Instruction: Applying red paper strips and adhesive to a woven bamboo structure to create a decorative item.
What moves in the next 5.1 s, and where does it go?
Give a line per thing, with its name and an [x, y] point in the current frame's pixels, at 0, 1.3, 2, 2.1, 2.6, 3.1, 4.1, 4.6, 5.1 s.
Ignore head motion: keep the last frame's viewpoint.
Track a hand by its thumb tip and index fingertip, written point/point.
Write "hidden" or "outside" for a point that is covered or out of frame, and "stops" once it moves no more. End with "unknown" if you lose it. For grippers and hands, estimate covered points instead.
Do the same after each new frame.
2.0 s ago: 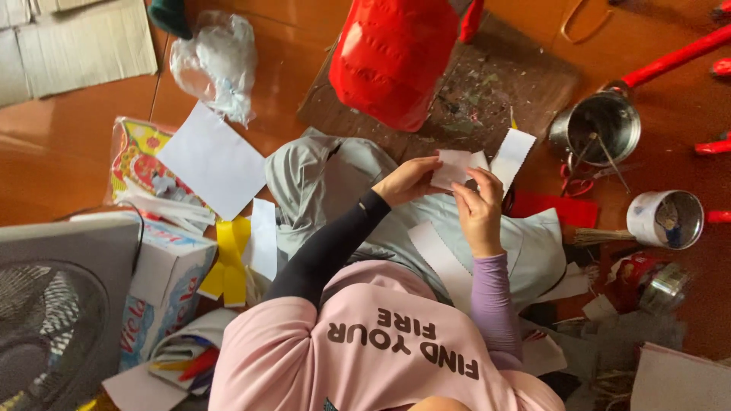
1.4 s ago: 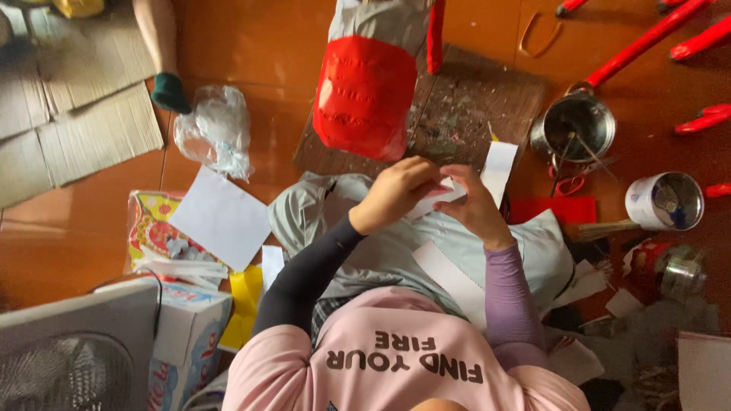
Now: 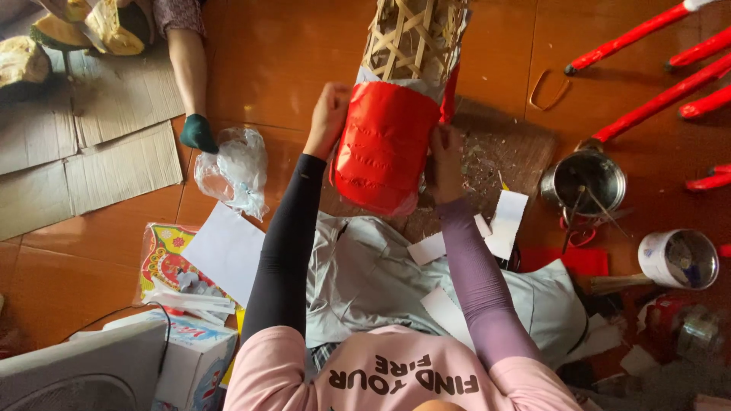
glue applicator stick: [602, 208] hidden hidden [595, 207] [470, 227] [450, 234] [461, 268] [448, 206] [519, 206]
red paper strip with white back: [436, 244] [436, 244] [460, 232] [452, 222] [440, 223] [434, 225] stops
left hand: [350, 97]/[348, 92] [380, 242]/[382, 239] [427, 245]/[418, 243] [426, 240]/[423, 242] [425, 247]/[431, 245] [423, 252]/[428, 253] [422, 246]/[432, 250] [417, 244]/[428, 248] [417, 245]/[425, 249]
right hand: [433, 131]/[431, 124] [553, 229]/[571, 218] [612, 220]/[608, 214] [602, 229]/[602, 217] [487, 254]/[483, 242] [464, 266]/[464, 250] [477, 304]/[477, 293] [453, 238]/[451, 217] [539, 224]/[541, 211]

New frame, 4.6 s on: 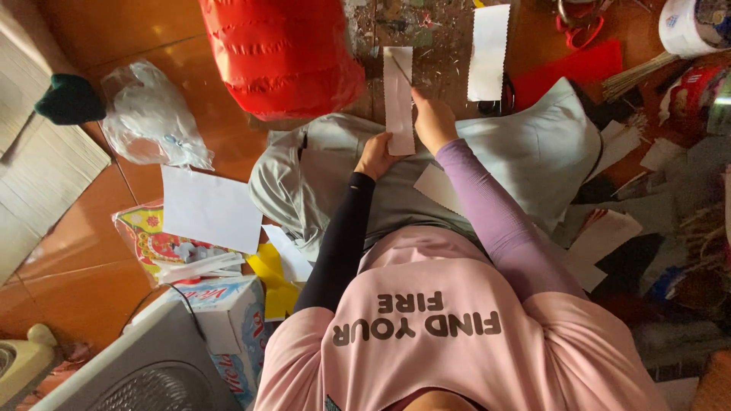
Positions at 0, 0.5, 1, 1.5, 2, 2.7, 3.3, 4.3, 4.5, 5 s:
glue applicator stick: [403, 73] [494, 24] outside stops
red paper strip with white back: [399, 100] [401, 103] [409, 116] [398, 96] outside outside outside hidden hidden hidden
left hand: [390, 131]/[403, 131] [391, 132]/[401, 132] [390, 123]/[407, 125] [385, 112]/[379, 98] outside outside outside [219, 58]/[220, 43] [235, 85]/[244, 79] [359, 125]/[370, 124]
right hand: [425, 109]/[414, 84] [522, 45]/[522, 26] [417, 133]/[403, 128] [402, 102]/[396, 73] outside outside outside [361, 113]/[385, 110] [350, 198]/[343, 184] [530, 74]/[531, 60]

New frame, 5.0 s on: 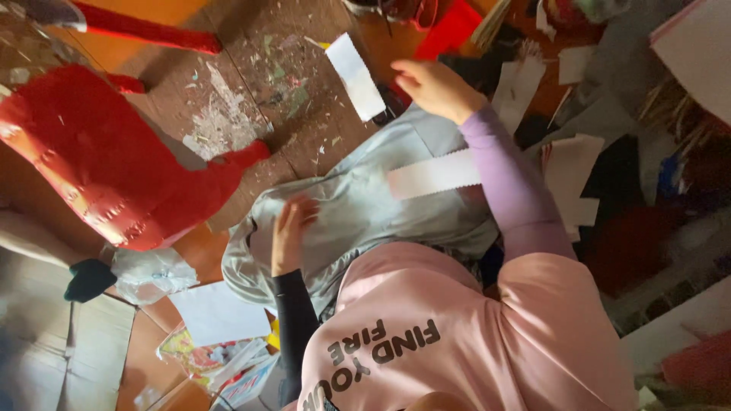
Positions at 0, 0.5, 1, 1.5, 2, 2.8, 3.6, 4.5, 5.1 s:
glue applicator stick: outside outside outside outside outside outside [305, 105] [321, 155] [336, 133]
stack of red paper strips with white backs: [448, 32] [448, 32] [439, 6] [325, 139] [299, 132] [309, 102] [289, 91] stops
left hand: [293, 205]/[304, 195] [334, 179]/[343, 173] [340, 160]/[349, 155] [325, 140]/[330, 130] [320, 171]/[321, 161] [310, 128]/[307, 133] [313, 141]/[312, 144] [312, 137]/[320, 130] [315, 144]/[326, 131]
right hand: [399, 81]/[395, 68] outside outside [345, 171]/[333, 152] [309, 110]/[301, 100] outside [347, 108]/[331, 102] [365, 166]/[352, 153] [380, 145]/[369, 132]

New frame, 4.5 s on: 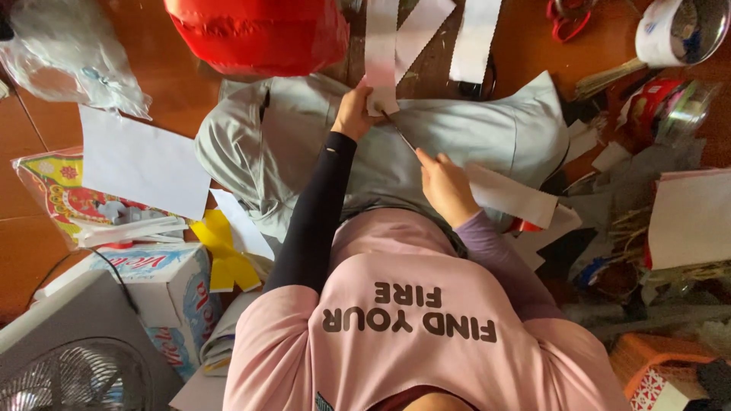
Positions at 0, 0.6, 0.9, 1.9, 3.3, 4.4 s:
glue applicator stick: [400, 130] [423, 118] [391, 42] outside stops
red paper strip with white back: [380, 55] [381, 60] [382, 71] [397, 72] outside outside
left hand: [369, 87]/[381, 87] [368, 96]/[386, 93] [371, 104]/[388, 101] [377, 75]/[394, 71] outside outside
right hand: [424, 167]/[421, 147] [444, 156]/[442, 136] [411, 87]/[403, 59] [498, 47]/[505, 37] outside outside

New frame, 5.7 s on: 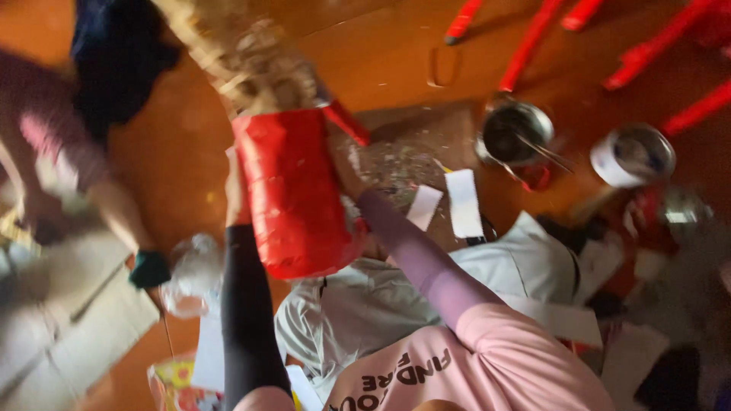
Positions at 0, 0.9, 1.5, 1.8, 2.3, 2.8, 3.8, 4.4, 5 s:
glue applicator stick: [541, 150] [541, 150] [541, 150] [541, 150] [541, 150] [524, 125] [394, 215] [403, 255] [424, 264]
stack of red paper strips with white backs: [421, 210] [421, 210] [413, 196] [423, 199] [422, 212] [412, 209] stops
red paper strip with white back: hidden hidden hidden hidden hidden [390, 203] [387, 224] stops
left hand: [256, 175]/[273, 158] [378, 218]/[387, 220] [411, 212]/[390, 193] [413, 225]/[392, 208] [395, 222]/[394, 219] [386, 225]/[383, 226] [386, 240]/[387, 232] [386, 243]/[394, 242] [386, 242]/[399, 237]
right hand: [306, 144]/[298, 124] [503, 157]/[501, 143] [500, 163]/[500, 162] [514, 155]/[529, 145] [512, 170]/[517, 162] [523, 138]/[524, 135] [420, 225]/[409, 218] [431, 276]/[421, 265] [451, 285]/[447, 275]

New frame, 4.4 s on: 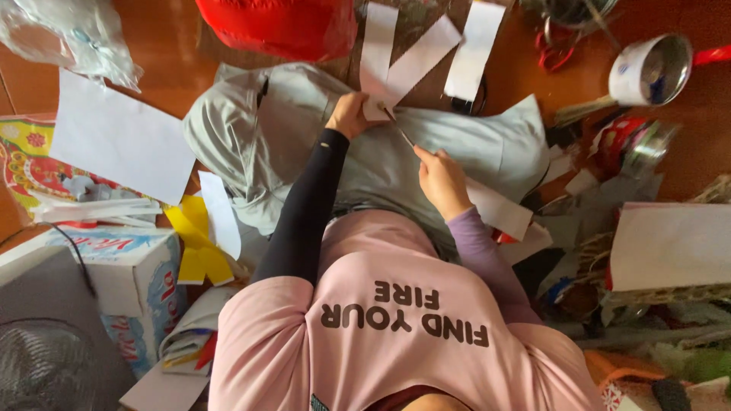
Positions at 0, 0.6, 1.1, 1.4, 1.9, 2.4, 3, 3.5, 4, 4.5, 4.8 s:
glue applicator stick: [400, 128] [417, 146] [402, 37] [412, 41] [458, 58] [602, 23] [616, 30] stops
red paper strip with white back: [376, 59] [381, 68] [384, 65] [383, 62] [397, 45] [423, 57] [419, 63] [436, 76] [439, 88] outside outside
left hand: [365, 92]/[376, 94] [371, 93]/[388, 92] [370, 92]/[384, 94] [371, 91]/[386, 94] [383, 54]/[403, 58] [403, 47]/[423, 48] [388, 49]/[396, 54] [410, 90]/[404, 47] [413, 92]/[424, 73] outside outside
right hand: [422, 163]/[415, 147] [437, 179]/[436, 165] [416, 88]/[410, 61] [420, 86]/[417, 62] [474, 114]/[474, 96] [583, 66]/[582, 61] [441, 111]/[429, 95] [447, 99]/[455, 98] [436, 105]/[438, 74] outside outside

